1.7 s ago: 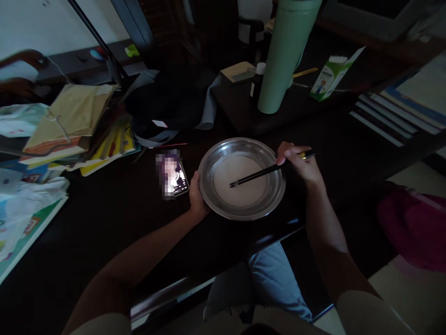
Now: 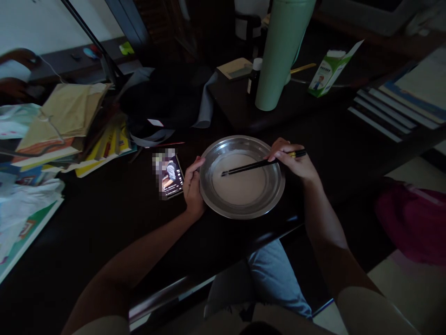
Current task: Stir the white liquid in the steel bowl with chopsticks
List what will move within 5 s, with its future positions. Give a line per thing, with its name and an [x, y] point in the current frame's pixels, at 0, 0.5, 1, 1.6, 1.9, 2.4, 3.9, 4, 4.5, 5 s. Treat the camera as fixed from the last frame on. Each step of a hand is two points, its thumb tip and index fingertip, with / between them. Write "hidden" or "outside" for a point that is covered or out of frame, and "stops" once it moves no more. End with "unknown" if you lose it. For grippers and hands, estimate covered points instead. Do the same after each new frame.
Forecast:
pair of black chopsticks: [264, 163] [266, 161] [266, 164] [268, 159] [271, 167] [272, 168] [274, 165] [267, 166] stops
right hand: [274, 152]/[269, 162] [276, 149]/[271, 161] [276, 151]/[271, 162] [280, 145]/[275, 158] [282, 147]/[276, 163] [282, 147]/[277, 163] [285, 146]/[279, 161] [278, 150]/[274, 163] stops

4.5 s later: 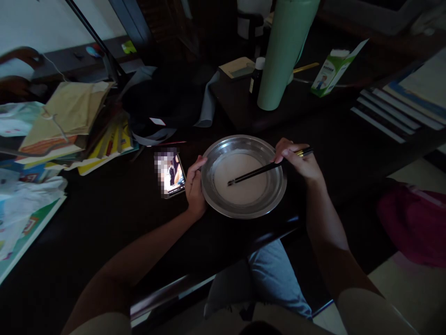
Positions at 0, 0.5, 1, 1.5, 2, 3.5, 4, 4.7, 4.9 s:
pair of black chopsticks: [270, 167] [269, 168] [272, 167] [273, 167] [271, 165] [274, 159] [279, 159] [277, 168] [270, 163]
right hand: [281, 150]/[276, 163] [280, 151]/[274, 164] [283, 149]/[278, 163] [284, 147]/[279, 162] [281, 148]/[277, 161] [287, 143]/[280, 157] [294, 139]/[285, 156] [287, 146]/[281, 162] [280, 149]/[276, 161]

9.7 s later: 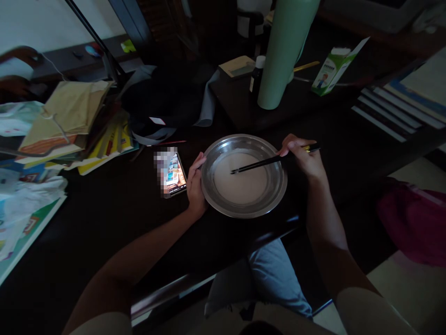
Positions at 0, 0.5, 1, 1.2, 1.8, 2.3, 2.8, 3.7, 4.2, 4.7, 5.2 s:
pair of black chopsticks: [275, 159] [277, 159] [276, 159] [276, 167] [270, 168] [271, 168] [280, 162] [271, 160] [270, 164] [270, 167] [276, 167]
right hand: [287, 143]/[281, 157] [287, 143]/[281, 157] [289, 142]/[282, 156] [286, 147]/[280, 162] [281, 151]/[276, 164] [282, 150]/[277, 164] [292, 140]/[284, 158] [282, 145]/[278, 159] [280, 149]/[276, 161] [281, 150]/[276, 163] [286, 146]/[280, 162]

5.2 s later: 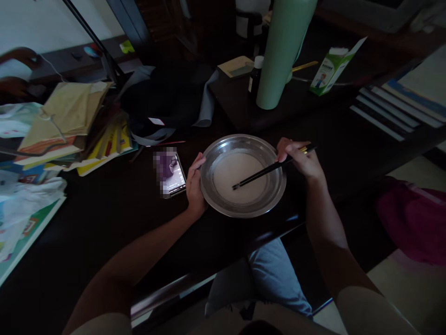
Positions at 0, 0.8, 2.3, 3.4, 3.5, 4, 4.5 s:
left hand: [198, 167]/[205, 161] [198, 168]/[205, 161] [198, 168]/[205, 161] [198, 168]/[205, 162] [198, 168]/[204, 161] [196, 172]/[195, 166] [203, 168]/[194, 164]

